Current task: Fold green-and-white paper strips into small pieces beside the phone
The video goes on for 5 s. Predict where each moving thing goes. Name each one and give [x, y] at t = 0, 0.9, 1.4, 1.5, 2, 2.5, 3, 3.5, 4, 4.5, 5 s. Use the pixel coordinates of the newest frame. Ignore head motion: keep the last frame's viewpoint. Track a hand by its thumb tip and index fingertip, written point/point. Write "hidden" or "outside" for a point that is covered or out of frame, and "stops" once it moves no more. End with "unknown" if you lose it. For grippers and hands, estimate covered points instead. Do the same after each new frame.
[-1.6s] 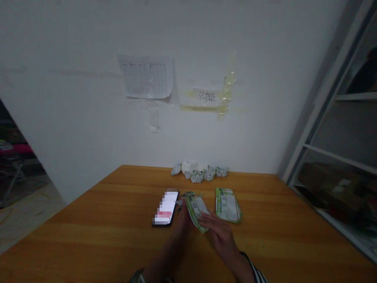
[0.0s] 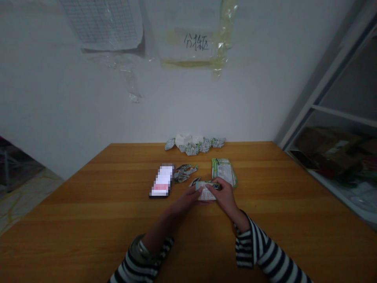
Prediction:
green-and-white paper sheet: [206, 191] [208, 196] [203, 194] [203, 194] [205, 188] [202, 182] [202, 180] [204, 180] [203, 181] [202, 182] [204, 184]
left hand: [204, 190]/[209, 186] [204, 194]/[209, 195] [199, 182]/[198, 187] [198, 181]/[198, 185] [204, 188]/[204, 196] [199, 184]/[199, 191] [200, 186]/[201, 184] [201, 184]/[198, 188] [199, 183]/[194, 187] [198, 182]/[200, 182] [198, 184]/[200, 185]
right hand: [208, 184]/[211, 188] [208, 189]/[206, 186] [208, 186]/[209, 194] [207, 186]/[209, 194] [212, 182]/[212, 190] [211, 183]/[208, 174] [208, 186]/[210, 188] [209, 183]/[214, 190] [208, 183]/[213, 189] [206, 185]/[211, 190] [206, 184]/[210, 177]

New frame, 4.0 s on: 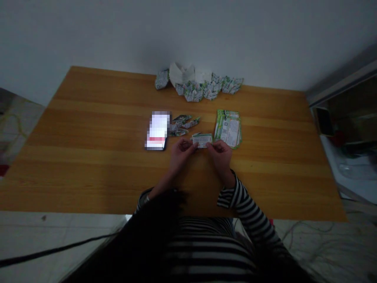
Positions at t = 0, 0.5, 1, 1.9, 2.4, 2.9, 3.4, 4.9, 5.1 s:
green-and-white paper sheet: [202, 141] [201, 141] [202, 144] [195, 153] [194, 150] [193, 149] [195, 149] stops
left hand: [198, 144]/[192, 146] [196, 142]/[198, 140] [196, 143]/[199, 143] [191, 145]/[193, 148] [189, 142]/[190, 149] [190, 144]/[194, 147] [191, 145]/[192, 148] [197, 146]/[193, 150] [194, 144]/[192, 149]
right hand: [207, 144]/[211, 150] [205, 144]/[210, 150] [205, 145]/[211, 136] [198, 150]/[200, 154] [197, 147]/[199, 153] [197, 146]/[196, 148] [207, 145]/[198, 139] [199, 147]/[200, 150] [197, 147]/[199, 149]

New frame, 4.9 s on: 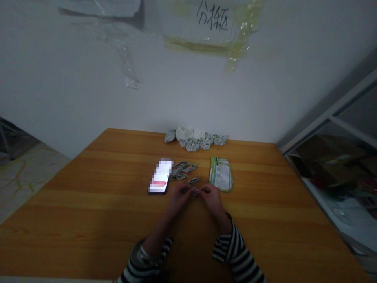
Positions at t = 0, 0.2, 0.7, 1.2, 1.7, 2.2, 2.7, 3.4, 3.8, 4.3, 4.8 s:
green-and-white paper sheet: [195, 193] [194, 194] [194, 195] [194, 196] [195, 194] [195, 193] [194, 188] [195, 184] [195, 185] [198, 184] [200, 184]
left hand: [196, 189]/[193, 193] [194, 187]/[191, 192] [194, 188]/[191, 193] [195, 188]/[191, 190] [193, 189]/[195, 187] [194, 190]/[195, 189] [190, 186]/[189, 186] [190, 183]/[189, 183] [189, 186]/[191, 184] [190, 187]/[192, 184] [191, 189]/[195, 189]
right hand: [198, 190]/[199, 193] [196, 190]/[198, 192] [197, 191]/[198, 185] [198, 191]/[199, 186] [197, 190]/[198, 181] [197, 190]/[199, 178] [193, 194]/[198, 177] [197, 188]/[197, 187] stops

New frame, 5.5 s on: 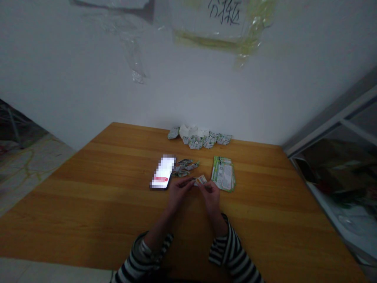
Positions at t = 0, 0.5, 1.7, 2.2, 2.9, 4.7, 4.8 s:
green-and-white paper sheet: [200, 182] [200, 182] [194, 185] [195, 187] [199, 182] [195, 187] [195, 187]
left hand: [195, 182]/[194, 178] [195, 183]/[195, 180] [187, 176]/[193, 182] [195, 184]/[193, 181] [196, 185]/[196, 185] [196, 182]/[198, 179] [196, 183]/[199, 179]
right hand: [200, 184]/[204, 189] [200, 184]/[203, 187] [197, 185]/[199, 178] [194, 196]/[193, 189] [201, 185]/[202, 186] [197, 185]/[197, 176] [197, 185]/[198, 176]

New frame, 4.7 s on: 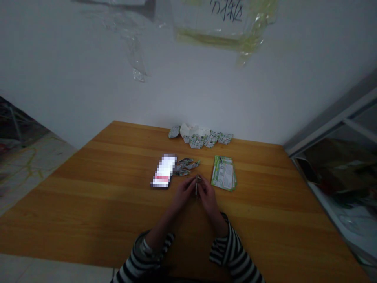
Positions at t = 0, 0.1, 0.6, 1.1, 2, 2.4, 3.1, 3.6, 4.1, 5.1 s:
left hand: [197, 181]/[199, 178] [197, 182]/[199, 178] [192, 179]/[190, 173] [189, 178]/[190, 176] [198, 188]/[198, 177] [198, 186]/[199, 177] [195, 185]/[197, 182] [197, 184]/[196, 177] [195, 183]/[197, 182] [197, 188]/[197, 180]
right hand: [198, 184]/[198, 175] [198, 184]/[198, 175] [201, 184]/[202, 184] [196, 189]/[198, 181] [204, 192]/[203, 180] [207, 187]/[205, 179] [201, 193]/[201, 182] [204, 184]/[203, 182] [209, 181]/[206, 179] [202, 188]/[202, 181]

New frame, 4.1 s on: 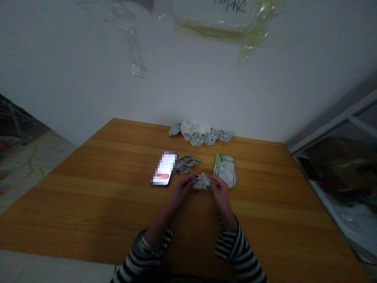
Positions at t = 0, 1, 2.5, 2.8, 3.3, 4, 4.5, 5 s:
left hand: [195, 181]/[197, 180] [198, 186]/[198, 178] [204, 190]/[210, 186] [203, 192]/[206, 180] [194, 184]/[200, 179] [200, 186]/[203, 180] [203, 190]/[201, 187] [199, 185]/[197, 183]
right hand: [210, 179]/[207, 178] [203, 186]/[203, 179] [207, 181]/[206, 185] [202, 184]/[198, 179] [205, 186]/[200, 180] [208, 185]/[203, 186] [210, 186]/[207, 188] [205, 190]/[197, 192]

